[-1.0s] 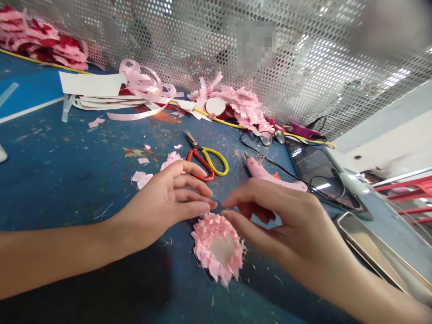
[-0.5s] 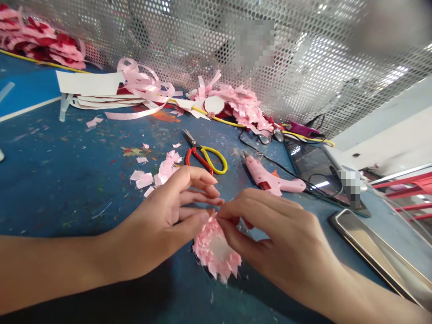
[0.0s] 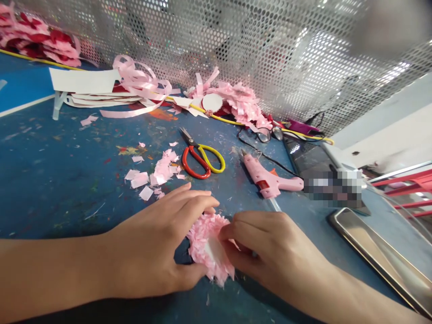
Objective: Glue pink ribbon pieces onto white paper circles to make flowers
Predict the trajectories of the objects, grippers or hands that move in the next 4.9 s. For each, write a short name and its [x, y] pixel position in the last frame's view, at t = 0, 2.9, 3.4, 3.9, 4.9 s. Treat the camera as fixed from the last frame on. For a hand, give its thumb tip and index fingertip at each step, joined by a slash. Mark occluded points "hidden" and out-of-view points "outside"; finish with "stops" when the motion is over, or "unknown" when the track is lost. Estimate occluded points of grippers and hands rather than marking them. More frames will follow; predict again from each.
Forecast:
pink ribbon flower on white paper circle: [213, 248] [206, 248] [206, 249] [204, 248] [208, 259]
left hand: [194, 253]/[216, 208] [185, 260]/[218, 209] [186, 262]/[217, 204] [190, 268]/[219, 202] [195, 287]/[222, 218]

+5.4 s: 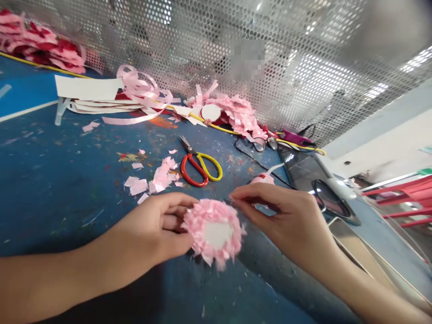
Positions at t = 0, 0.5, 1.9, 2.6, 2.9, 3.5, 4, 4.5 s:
pink ribbon flower on white paper circle: [215, 232] [205, 220] [198, 188] [203, 204] [204, 208] [195, 218] [199, 217] [194, 210]
small pink ribbon piece: [142, 151] [142, 151] [142, 151] [142, 151] [142, 151] [142, 151] [140, 145] [213, 184]
left hand: [202, 239]/[208, 210] [205, 237]/[212, 202] [191, 198]/[194, 167] [207, 225]/[212, 181] [204, 235]/[211, 186] [187, 234]/[206, 203] [188, 226]/[207, 196] [193, 225]/[204, 186]
right hand: [238, 199]/[232, 202] [229, 206]/[229, 213] [220, 204]/[221, 213] [226, 187]/[222, 191] [222, 190]/[224, 195] [144, 144]/[140, 144] [146, 145]/[142, 150] [217, 181]/[218, 187]

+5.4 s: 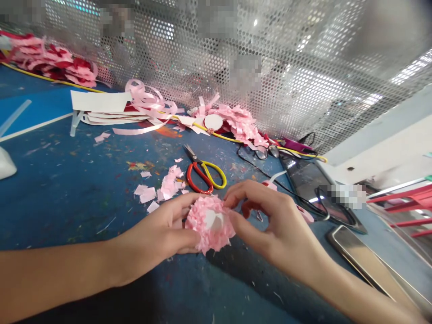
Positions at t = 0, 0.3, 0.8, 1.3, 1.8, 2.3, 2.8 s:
pink ribbon flower on white paper circle: [211, 222] [211, 223] [212, 224] [212, 218] [210, 208] [206, 194] [203, 188]
pink hot glue gun: [273, 189] [273, 189] [273, 189] [273, 189] [273, 189] [274, 191] [283, 227]
left hand: [206, 242]/[220, 199] [207, 243]/[222, 201] [214, 244]/[218, 199] [218, 234]/[217, 197] [209, 217]/[209, 190] [208, 214]/[210, 180] [207, 204]/[205, 178]
right hand: [229, 210]/[225, 211] [229, 211]/[245, 209] [232, 210]/[236, 199] [274, 186]/[289, 202] [278, 199]/[290, 200] [274, 203]/[288, 200] [289, 215]/[271, 222]

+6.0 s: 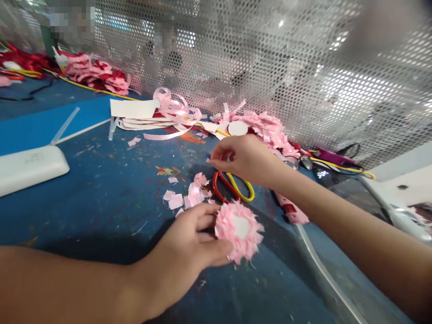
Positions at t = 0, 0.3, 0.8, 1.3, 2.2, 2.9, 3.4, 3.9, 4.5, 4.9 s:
pink ribbon flower on white paper circle: [239, 230] [234, 224] [239, 230] [241, 230] [242, 247] [255, 282] [252, 272] [255, 251] [265, 269] [288, 307]
small pink ribbon piece: [209, 161] [255, 193] [247, 219] [243, 218] hidden hidden hidden hidden hidden hidden
small pink ribbon piece: hidden hidden hidden hidden hidden [200, 174] [227, 182] [271, 231] [259, 235] hidden
left hand: [242, 244]/[232, 214] [238, 238]/[223, 214] [247, 258]/[228, 218] [251, 242]/[224, 218] [240, 215]/[266, 236] [241, 234]/[290, 306] [244, 230]/[274, 267] [260, 219]/[273, 222] [271, 254]/[282, 249] outside/[293, 320]
right hand: [212, 162]/[214, 165] [256, 194]/[259, 202] [252, 224]/[250, 229] [252, 220]/[249, 225] [255, 230]/[265, 228] [199, 176]/[198, 180] [226, 183]/[227, 189] [279, 237]/[284, 249] [267, 240]/[267, 251] [240, 188]/[245, 192]

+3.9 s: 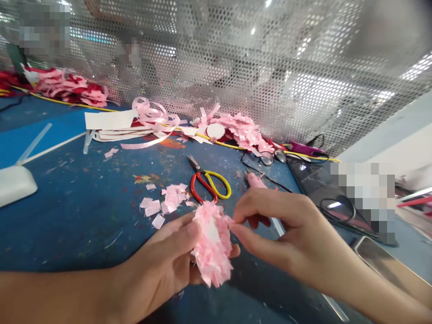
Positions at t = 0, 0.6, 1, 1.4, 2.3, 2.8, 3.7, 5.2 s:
pink ribbon flower on white paper circle: [212, 241] [217, 255] [234, 285] [233, 281] [218, 267] [223, 280] [202, 225] [201, 223]
pink hot glue gun: [258, 184] [258, 184] [258, 184] [258, 184] [258, 184] [258, 184] [258, 184] [268, 267]
small pink ribbon piece: [229, 221] [222, 227] hidden hidden hidden hidden hidden hidden
small pink ribbon piece: hidden hidden hidden [183, 192] [228, 238] [230, 238] hidden hidden
left hand: [208, 211]/[234, 213] [217, 240]/[236, 236] [227, 307]/[248, 299] [226, 304]/[251, 297] [207, 226]/[245, 248] [217, 249]/[249, 254] [189, 191]/[230, 220] [189, 203]/[220, 213]
right hand: [236, 226]/[238, 235] [230, 231]/[228, 240] [207, 186]/[213, 189] [186, 194]/[186, 197] [234, 236]/[237, 250] [234, 240]/[239, 243] [270, 208]/[278, 214] [282, 249]/[262, 257]

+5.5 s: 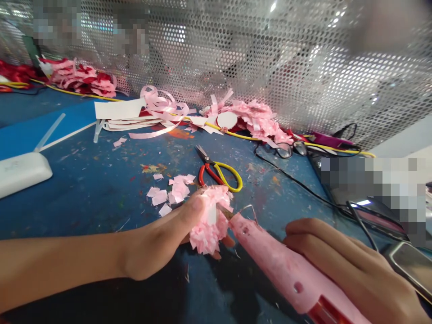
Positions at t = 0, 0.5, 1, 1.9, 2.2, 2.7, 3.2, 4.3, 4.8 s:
pink ribbon flower on white paper circle: [211, 218] [209, 214] [209, 215] [192, 194] [202, 207] [215, 231] [209, 233] [237, 306] [215, 272]
pink hot glue gun: [289, 270] [291, 277] [293, 278] [317, 235] [298, 219] [280, 228] stops
small pink ribbon piece: hidden hidden hidden [264, 238] [264, 238] [265, 239] [225, 232] hidden hidden
left hand: [193, 199]/[222, 200] [189, 195]/[213, 186] [189, 197]/[216, 192] [176, 168]/[205, 173] [193, 179]/[217, 185] [200, 197]/[236, 202] [181, 201]/[231, 209] unknown
right hand: [306, 253]/[285, 264] [305, 260]/[288, 272] [288, 271]/[299, 275] [311, 212]/[294, 212] [308, 219]/[291, 209] [277, 237]/[276, 249] [230, 232]/[229, 247] [214, 174]/[214, 178] [194, 164]/[197, 168]

